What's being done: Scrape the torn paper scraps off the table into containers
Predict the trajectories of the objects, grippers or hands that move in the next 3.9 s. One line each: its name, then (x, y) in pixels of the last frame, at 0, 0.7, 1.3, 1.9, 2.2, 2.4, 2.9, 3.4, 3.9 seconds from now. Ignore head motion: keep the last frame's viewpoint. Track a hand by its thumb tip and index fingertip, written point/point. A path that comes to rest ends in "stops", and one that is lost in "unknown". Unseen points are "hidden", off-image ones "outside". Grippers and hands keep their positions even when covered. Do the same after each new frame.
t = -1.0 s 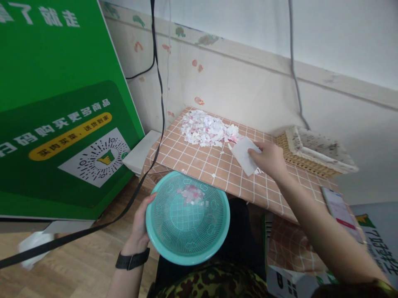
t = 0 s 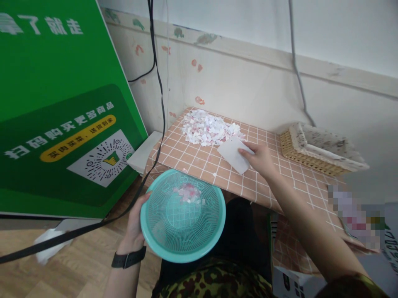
teal plastic colander: (183, 215) (191, 215) (183, 212) (183, 212) (185, 213) (187, 217) (208, 233) (213, 238) (205, 245)
white scraper card: (234, 155) (213, 169) (218, 153) (196, 173) (212, 171) (230, 169) (236, 151) (239, 151) (269, 160)
left hand: (153, 194)/(155, 195) (159, 193)/(163, 193) (152, 192)/(154, 194) (152, 193)/(156, 194) (155, 194)/(156, 193) (158, 194)/(160, 195) (182, 202)/(183, 203) (188, 202)/(189, 204) (173, 213)/(173, 212)
right hand: (242, 149)/(239, 142) (218, 164)/(213, 159) (222, 147)/(221, 144) (200, 167)/(195, 162) (218, 168)/(218, 163) (237, 163)/(240, 158) (244, 149)/(240, 145) (247, 149)/(243, 144) (279, 158)/(281, 147)

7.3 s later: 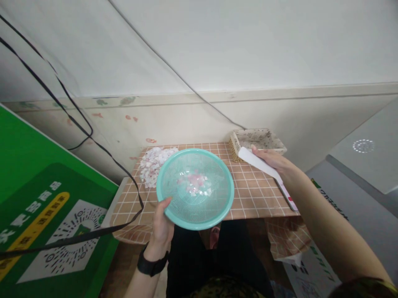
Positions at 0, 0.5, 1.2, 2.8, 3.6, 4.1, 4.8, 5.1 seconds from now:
teal plastic colander: (195, 189) (179, 219) (179, 222) (198, 209) (250, 149) (252, 152) stops
white scraper card: (256, 161) (243, 181) (245, 182) (245, 182) (245, 182) (245, 182) (240, 179) (239, 177)
fabric-lined wicker basket: (257, 143) (257, 143) (257, 143) (259, 147) (370, 202) (251, 245) (188, 288) (198, 275)
left hand: (169, 196)/(172, 189) (135, 230)/(146, 224) (138, 247)/(148, 227) (168, 215)/(174, 205) (242, 145)/(244, 149) (227, 218)/(229, 199) (168, 297)/(173, 290) (181, 277)/(179, 266)
right hand: (251, 148)/(251, 158) (245, 170)/(250, 176) (195, 199)/(194, 203) (264, 143)/(258, 150) outside (285, 267)/(290, 284) (244, 189)/(246, 179) (241, 189)/(247, 173)

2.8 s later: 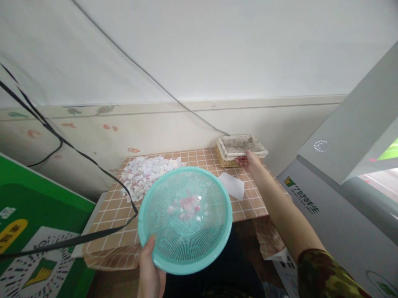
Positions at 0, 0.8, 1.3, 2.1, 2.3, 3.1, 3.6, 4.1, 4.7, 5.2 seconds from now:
teal plastic colander: (185, 219) (234, 153) (235, 157) stops
white scraper card: (232, 185) (232, 185) (232, 185) (226, 183) (225, 181) (222, 186) (219, 191) (215, 191) (211, 195) (202, 202)
fabric-lined wicker basket: (241, 151) (332, 193) (241, 250) outside (190, 296) (187, 283) (185, 276) (180, 274) (179, 275) (182, 268)
small heap of white paper scraps: (196, 191) (196, 191) (196, 191) (196, 191) (196, 191) (196, 191) (196, 191) (191, 197) (191, 199) (190, 201)
left hand: (152, 231)/(159, 218) (225, 150)/(228, 154) (213, 224)/(215, 205) outside outside/(168, 287) unknown
right hand: (245, 148)/(240, 154) (356, 212)/(359, 226) (269, 265)/(275, 282) (229, 193)/(231, 182) (228, 193)/(232, 177) (226, 192)/(230, 181) (222, 197)/(224, 183) (218, 196)/(222, 188) (216, 201)/(219, 191) (206, 207)/(209, 199)

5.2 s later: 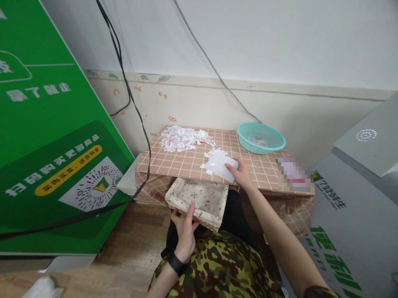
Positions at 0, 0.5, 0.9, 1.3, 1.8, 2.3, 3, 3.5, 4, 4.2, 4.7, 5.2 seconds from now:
white scraper card: (222, 166) (225, 161) (214, 165) (209, 169) (212, 165) (240, 156) (226, 163) (214, 168) (223, 160) (226, 158) (219, 161) (229, 160)
small heap of white paper scraps: (213, 158) (209, 157) (214, 153) (214, 154) (214, 153) (215, 156) (212, 158) (212, 156) (212, 158) (211, 157) (204, 163) (208, 160)
right hand: (226, 164)/(229, 161) (230, 160)/(233, 157) (219, 161)/(220, 157) (214, 166)/(216, 163) (218, 163)/(220, 159) (245, 155)/(250, 154) (231, 162)/(234, 160) (221, 165)/(223, 162) unknown

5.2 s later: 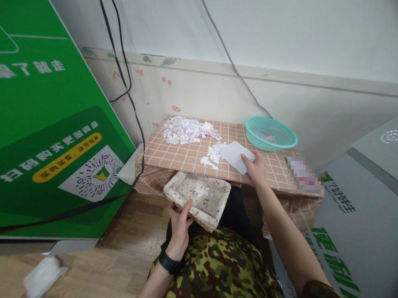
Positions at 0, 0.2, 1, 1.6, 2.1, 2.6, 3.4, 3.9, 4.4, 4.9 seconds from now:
white scraper card: (237, 156) (229, 161) (222, 166) (217, 153) (216, 158) (216, 160) (224, 158) (218, 160) (217, 163) (221, 160)
fabric-lined wicker basket: (197, 199) (196, 200) (197, 200) (194, 199) (194, 199) (193, 202) (191, 205) (189, 198) stops
small heap of white paper scraps: (213, 155) (210, 158) (209, 160) (204, 159) (203, 165) (204, 164) (205, 164) (204, 165) (224, 148) (226, 148)
left hand: (190, 200)/(178, 201) (190, 200)/(177, 201) (189, 200)/(177, 200) (188, 200)/(174, 200) (186, 202)/(175, 202) (183, 207)/(176, 204) (176, 203)/(169, 201) (180, 196)/(164, 196) stops
right hand: (241, 155)/(245, 153) (236, 158)/(238, 155) (227, 162)/(229, 160) (224, 151)/(226, 147) (221, 155)/(224, 152) (222, 156)/(224, 152) (229, 155)/(231, 151) (224, 157)/(225, 153) (223, 160)/(223, 155) (227, 157)/(226, 153)

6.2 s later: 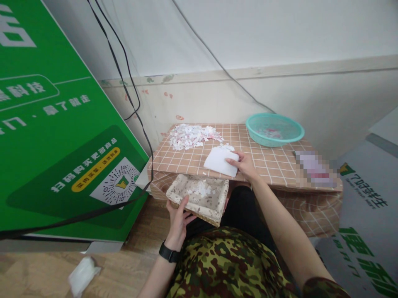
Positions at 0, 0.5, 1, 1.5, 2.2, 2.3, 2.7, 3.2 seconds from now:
white scraper card: (221, 161) (228, 153) (224, 156) (224, 153) (218, 157) (219, 154) (211, 164) (244, 146)
small heap of white paper scraps: (226, 148) (215, 156) (211, 160) (210, 160) (206, 164) (206, 164) (220, 149) (220, 149)
right hand: (227, 159)/(227, 154) (233, 151)/(236, 146) (230, 153)/(231, 147) (229, 151)/(230, 144) (224, 153)/(225, 147) (224, 151)/(226, 145) (216, 160)/(216, 154) (251, 145)/(255, 140)

